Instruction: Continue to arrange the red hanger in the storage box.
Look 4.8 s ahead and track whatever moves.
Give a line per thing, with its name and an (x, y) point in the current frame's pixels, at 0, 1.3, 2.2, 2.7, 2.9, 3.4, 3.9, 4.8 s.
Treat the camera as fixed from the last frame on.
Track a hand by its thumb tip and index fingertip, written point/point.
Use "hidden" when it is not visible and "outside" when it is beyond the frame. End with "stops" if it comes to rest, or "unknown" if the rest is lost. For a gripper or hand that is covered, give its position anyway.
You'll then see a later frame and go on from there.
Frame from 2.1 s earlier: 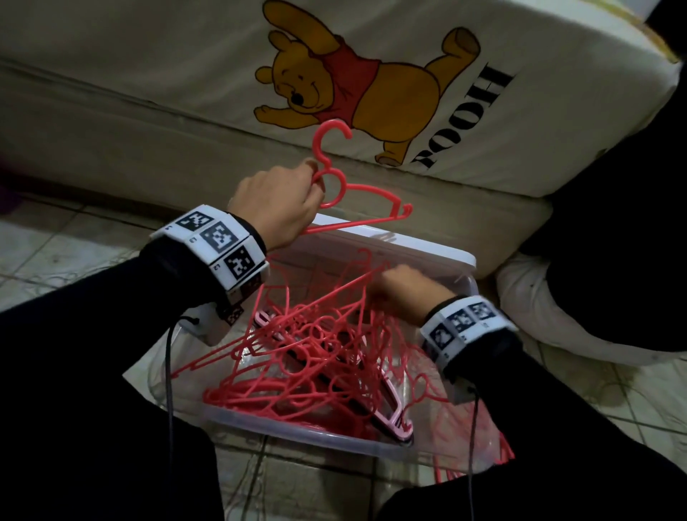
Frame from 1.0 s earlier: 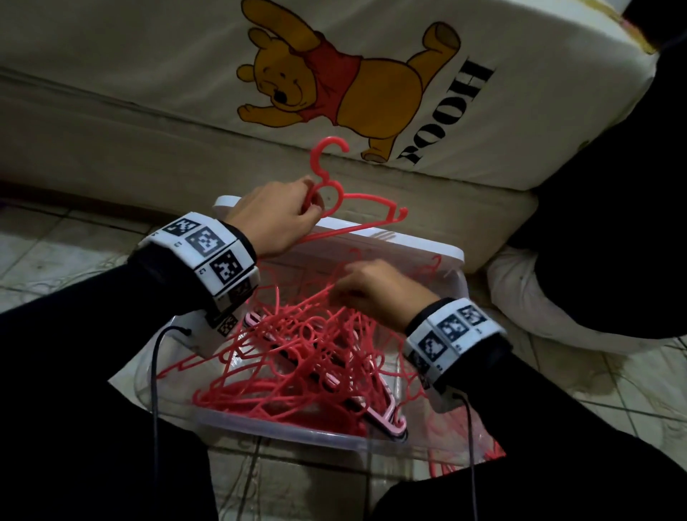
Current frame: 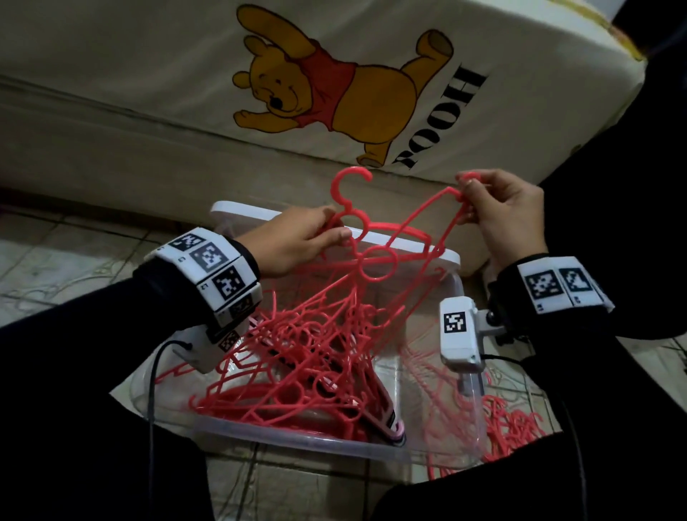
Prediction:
bunch of red hangers: (347, 236) (325, 224) (320, 199) (337, 207) (338, 210) (274, 155) (349, 229) (318, 209)
red plastic hanger: (393, 266) (368, 229) (368, 192) (378, 216) (386, 206) (413, 226) (357, 246) hidden
left hand: (350, 231)/(340, 235) (324, 210)/(317, 225) (317, 182)/(316, 198) (333, 185)/(333, 210) (337, 187)/(337, 213) (269, 137)/(285, 159) (345, 224)/(342, 228) (315, 196)/(295, 199)
right hand: (464, 177)/(460, 176) (363, 274)/(393, 253) (346, 311)/(384, 315) (360, 256)/(382, 239) (373, 251)/(382, 225) (435, 228)/(428, 225) (379, 239)/(370, 236) (375, 367)/(350, 358)

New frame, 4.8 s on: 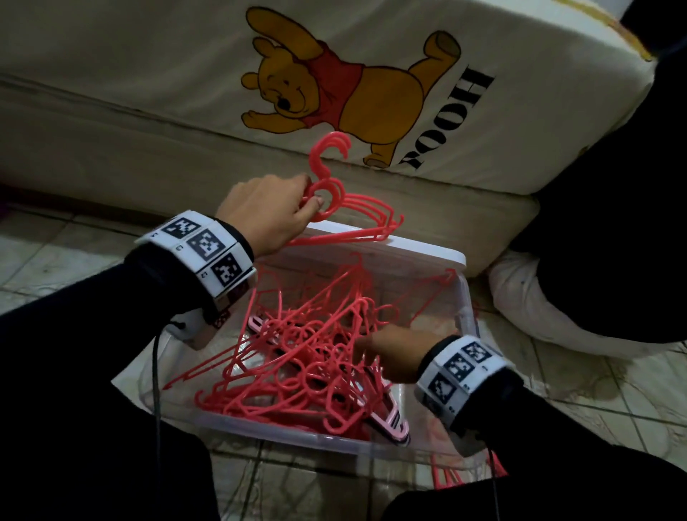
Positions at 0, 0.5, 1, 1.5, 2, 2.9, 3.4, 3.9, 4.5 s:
bunch of red hangers: (325, 208) (323, 209) (322, 207) (314, 190) (342, 194) (305, 201) (309, 202) (326, 218) (334, 233)
red plastic hanger: (338, 365) (347, 349) (415, 335) (373, 272) (361, 206) hidden hidden hidden hidden
red plastic hanger: hidden hidden hidden hidden hidden (308, 334) (309, 337) (336, 281) (335, 267)
left hand: (322, 196)/(302, 199) (319, 193)/(299, 196) (319, 191)/(300, 193) (310, 169)/(301, 187) (340, 158)/(340, 212) (310, 184)/(295, 193) (315, 185)/(299, 194) (339, 213)/(314, 212) (338, 227)/(315, 227)
right hand: (380, 367)/(355, 358) (362, 352)/(358, 348) (375, 302)/(357, 298) (395, 236)/(391, 232) (396, 221)/(400, 218) (313, 308)/(306, 298) (331, 325)/(327, 323) (399, 244)/(391, 244) (378, 247)/(382, 221)

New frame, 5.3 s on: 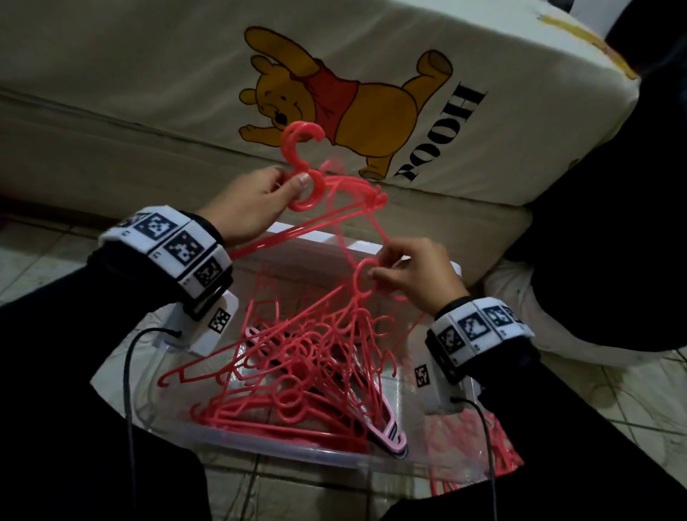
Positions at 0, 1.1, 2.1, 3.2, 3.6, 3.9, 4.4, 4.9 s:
bunch of red hangers: (306, 201) (330, 224) (318, 214) (309, 198) (306, 190) (307, 194) (314, 201) (353, 236)
red plastic hanger: hidden hidden (394, 351) (399, 301) (409, 322) (414, 333) (356, 304) (367, 245)
left hand: (307, 172)/(304, 189) (335, 215)/(321, 209) (322, 208)/(307, 197) (318, 186)/(299, 177) (315, 182)/(299, 166) (315, 188)/(299, 172) (330, 193)/(309, 187) (362, 225)/(340, 234)
right hand: (369, 273)/(376, 269) (382, 304)/(388, 308) (393, 316)/(397, 319) (414, 284)/(397, 285) (421, 315)/(407, 316) (409, 317)/(406, 317) (365, 295)/(356, 290) (353, 240)/(352, 242)

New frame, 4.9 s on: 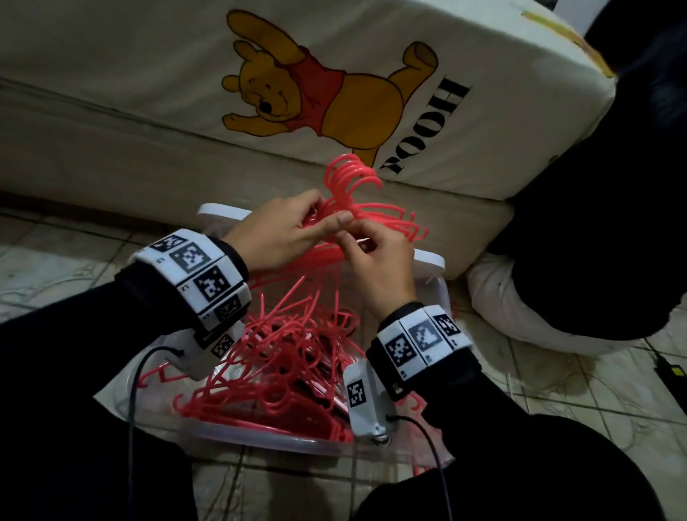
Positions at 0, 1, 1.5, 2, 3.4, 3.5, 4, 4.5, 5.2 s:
bunch of red hangers: (338, 228) (324, 234) (318, 223) (315, 215) (329, 245) (330, 248) (325, 244) (289, 207) (293, 212)
red plastic hanger: hidden (333, 355) (383, 335) (402, 333) hidden hidden hidden hidden hidden
left hand: (347, 216)/(325, 226) (332, 217)/(310, 215) (326, 207)/(305, 203) (323, 197)/(300, 197) (339, 243)/(312, 239) (336, 240)/(314, 234) (331, 242)/(309, 228) (293, 200)/(276, 196) (296, 205)/(280, 205)
right hand: (337, 231)/(337, 234) (323, 386)/(326, 359) (382, 299)/(374, 302) (385, 295)/(372, 298) (347, 208)/(369, 205) (347, 209)/(368, 195) (361, 241)/(354, 236) (354, 274)/(382, 276) (292, 304)/(287, 301)

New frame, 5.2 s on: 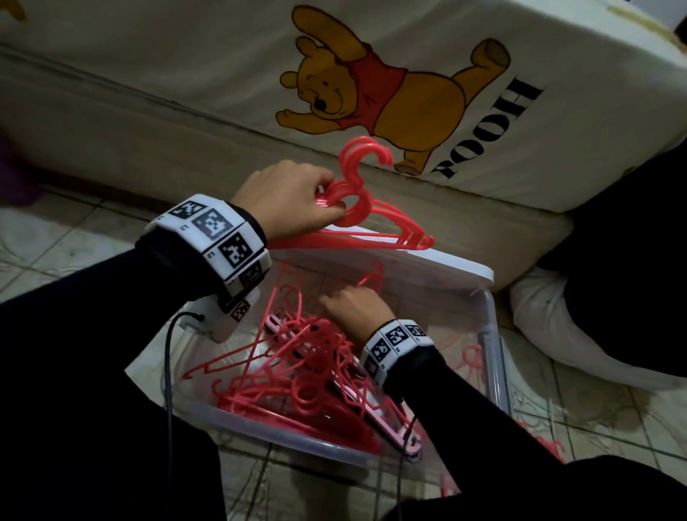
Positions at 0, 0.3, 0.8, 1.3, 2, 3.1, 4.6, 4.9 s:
bunch of red hangers: (347, 214) (350, 212) (349, 213) (345, 202) (344, 196) (350, 191) (362, 204) (358, 195)
red plastic hanger: (311, 331) (311, 336) (321, 349) (388, 277) (426, 267) (434, 210) hidden hidden
left hand: (352, 207)/(333, 206) (352, 206)/(336, 202) (356, 209)/(337, 205) (354, 196)/(335, 195) (350, 188)/(338, 184) (383, 185)/(351, 182) (380, 186)/(352, 189) (381, 185)/(359, 176)
right hand: (332, 305)/(326, 302) (335, 308)/(334, 307) (345, 330)/(346, 329) (409, 264)/(401, 261) (428, 256)/(424, 249) (416, 241)/(416, 239) (392, 302)/(389, 300) (402, 302)/(396, 297)

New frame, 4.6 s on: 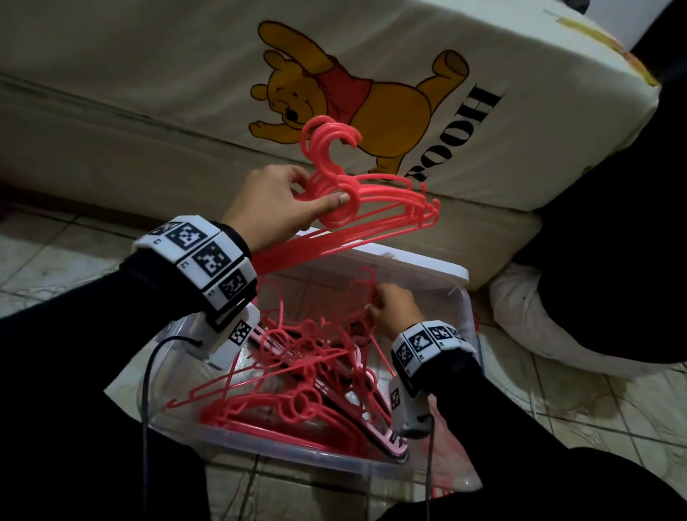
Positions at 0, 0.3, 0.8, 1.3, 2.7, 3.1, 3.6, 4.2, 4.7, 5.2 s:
bunch of red hangers: (333, 212) (328, 203) (328, 206) (315, 184) (342, 236) (360, 264) (346, 256) (337, 212) (323, 201) (313, 164)
red plastic hanger: (360, 333) (363, 331) (364, 325) (388, 306) hidden hidden hidden hidden hidden hidden
red plastic hanger: hidden hidden hidden (291, 356) (291, 356) (291, 356) (291, 356) (277, 354) (290, 339) (345, 287)
left hand: (348, 194)/(323, 197) (349, 193)/(329, 184) (339, 190)/(326, 185) (341, 172)/(318, 164) (349, 229)/(343, 219) (371, 249)/(363, 245) (341, 271)/(323, 245) (344, 215)/(317, 215) (331, 205)/(301, 207) (326, 164)/(300, 161)
right hand: (371, 306)/(369, 303) (381, 305)/(376, 300) (383, 297)/(381, 297) (395, 278)/(393, 278) (389, 253)/(389, 228) (386, 254)/(383, 243) (380, 272)/(396, 232) (300, 362)/(291, 349) (296, 330)/(297, 328) (376, 299)/(375, 291)

